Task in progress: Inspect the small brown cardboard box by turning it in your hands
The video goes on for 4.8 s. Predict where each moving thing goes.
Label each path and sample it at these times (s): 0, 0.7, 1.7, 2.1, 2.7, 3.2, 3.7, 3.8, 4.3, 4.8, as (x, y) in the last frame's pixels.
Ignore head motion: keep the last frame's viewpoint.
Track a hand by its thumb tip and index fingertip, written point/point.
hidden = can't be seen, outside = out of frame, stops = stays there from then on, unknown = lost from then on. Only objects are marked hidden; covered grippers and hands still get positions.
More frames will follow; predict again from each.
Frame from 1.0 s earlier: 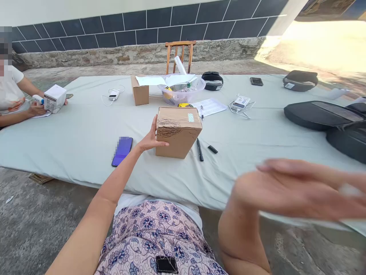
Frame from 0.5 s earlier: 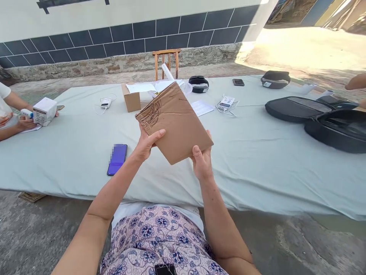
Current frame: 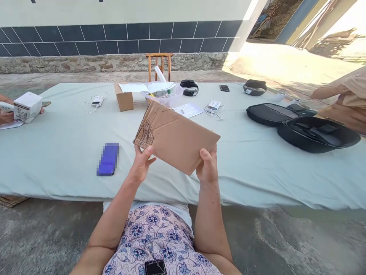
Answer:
small brown cardboard box: (176, 138) (160, 145) (155, 144) (152, 143) (154, 151) (158, 145) (161, 154) (162, 156) (157, 156) (157, 157)
left hand: (153, 142)/(141, 132) (149, 146)/(128, 138) (145, 147)/(124, 135) (130, 145)/(119, 134) (134, 146)/(126, 132) (155, 157)/(141, 136) (154, 160)/(145, 137) (153, 158)/(146, 137) (142, 147)/(144, 143) (156, 156)/(151, 149)
right hand: (203, 147)/(208, 127) (177, 155)/(182, 137) (185, 147)/(185, 140) (179, 157)/(189, 134) (174, 160)/(180, 144) (182, 147)/(185, 151) (179, 152)/(178, 148) (181, 151)/(179, 151) (173, 154)/(171, 144) (173, 153)/(172, 150)

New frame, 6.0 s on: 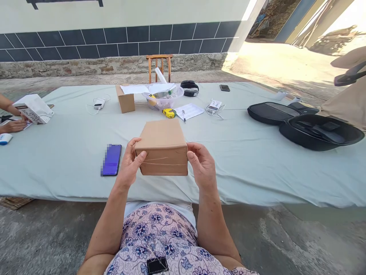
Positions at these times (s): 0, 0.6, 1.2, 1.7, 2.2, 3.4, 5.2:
small brown cardboard box: (162, 147) (160, 140) (166, 162) (165, 157) (160, 157) (163, 167) (162, 151)
left hand: (146, 150)/(140, 140) (130, 143)/(135, 143) (143, 148)/(152, 152) (162, 164)/(141, 141) (162, 165)/(144, 147) (134, 166)/(135, 144) (123, 143)/(136, 143)
right hand: (187, 151)/(183, 146) (175, 160)/(179, 142) (183, 156)/(181, 139) (164, 162)/(157, 150) (164, 162)/(153, 156) (197, 146)/(191, 143) (191, 148)/(200, 134)

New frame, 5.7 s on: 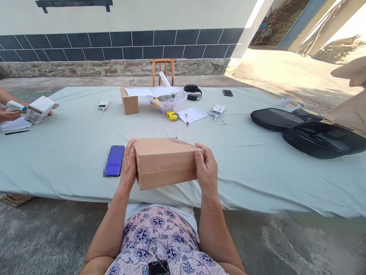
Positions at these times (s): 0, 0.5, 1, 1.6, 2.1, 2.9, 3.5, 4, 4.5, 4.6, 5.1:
small brown cardboard box: (168, 162) (168, 164) (167, 162) (162, 153) (169, 155) (166, 159) (167, 161) (166, 153) stops
right hand: (196, 148)/(194, 145) (195, 149)/(191, 146) (194, 148)/(190, 145) (191, 155)/(189, 140) (201, 148)/(195, 141) (178, 155)/(189, 145) (173, 157)/(187, 151) (174, 155)/(189, 141) (177, 155)/(192, 143) (173, 156)/(192, 142) (174, 157)/(194, 141)

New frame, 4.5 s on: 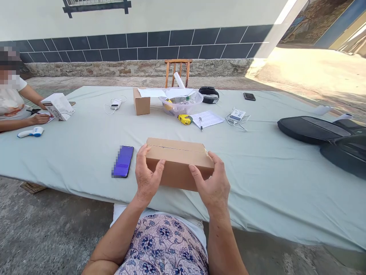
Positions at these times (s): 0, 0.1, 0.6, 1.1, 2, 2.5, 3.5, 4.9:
small brown cardboard box: (178, 163) (177, 160) (177, 161) (181, 176) (179, 178) (193, 173) (184, 156) (179, 179)
left hand: (162, 158)/(150, 148) (170, 162)/(153, 148) (174, 165)/(155, 150) (149, 152)/(150, 148) (149, 167)/(149, 144) (161, 170)/(164, 145) (151, 157)/(149, 146) (149, 156)/(157, 147)
right hand: (190, 163)/(207, 151) (186, 164)/(208, 150) (186, 164)/(211, 149) (219, 161)/(214, 153) (223, 164)/(203, 152) (238, 160)/(215, 154) (230, 159)/(202, 148) (205, 171)/(200, 155)

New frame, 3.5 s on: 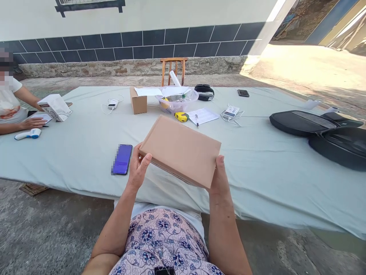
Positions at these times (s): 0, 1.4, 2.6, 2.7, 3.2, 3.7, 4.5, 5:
small brown cardboard box: (180, 151) (176, 172) (175, 161) (173, 162) (173, 163) (170, 162) (170, 162) (169, 167)
left hand: (149, 153)/(147, 143) (147, 152)/(155, 144) (147, 150)/(152, 144) (154, 153)/(151, 146) (163, 157)/(150, 143) (179, 177)/(156, 147) (177, 180)/(160, 153) (149, 164)/(145, 149)
right hand: (223, 152)/(198, 143) (200, 163)/(196, 149) (195, 168)/(191, 156) (192, 169)/(188, 157) (184, 168)/(180, 154) (178, 167)/(175, 161) (178, 167)/(176, 163) (200, 153)/(199, 151)

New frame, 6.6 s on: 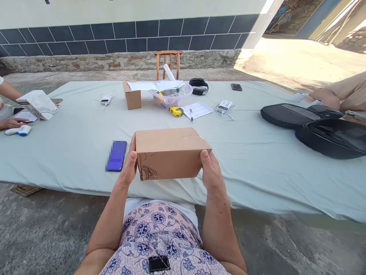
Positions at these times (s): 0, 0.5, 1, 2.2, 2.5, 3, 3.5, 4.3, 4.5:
small brown cardboard box: (170, 154) (167, 153) (162, 155) (166, 155) stops
left hand: (132, 149)/(140, 132) (131, 143)/(136, 138) (148, 147)/(132, 138) (148, 148)/(136, 138) (144, 147)/(136, 139) (145, 147)/(136, 139) (144, 147)/(134, 139) (155, 153)/(137, 142) (155, 152)/(137, 142)
right hand: (203, 149)/(192, 138) (183, 152)/(191, 138) (176, 158)/(188, 139) (195, 153)/(193, 139) (194, 153)/(192, 140) (194, 152)/(192, 140) (193, 152)/(192, 140) (187, 152)/(192, 147) (187, 153)/(192, 147)

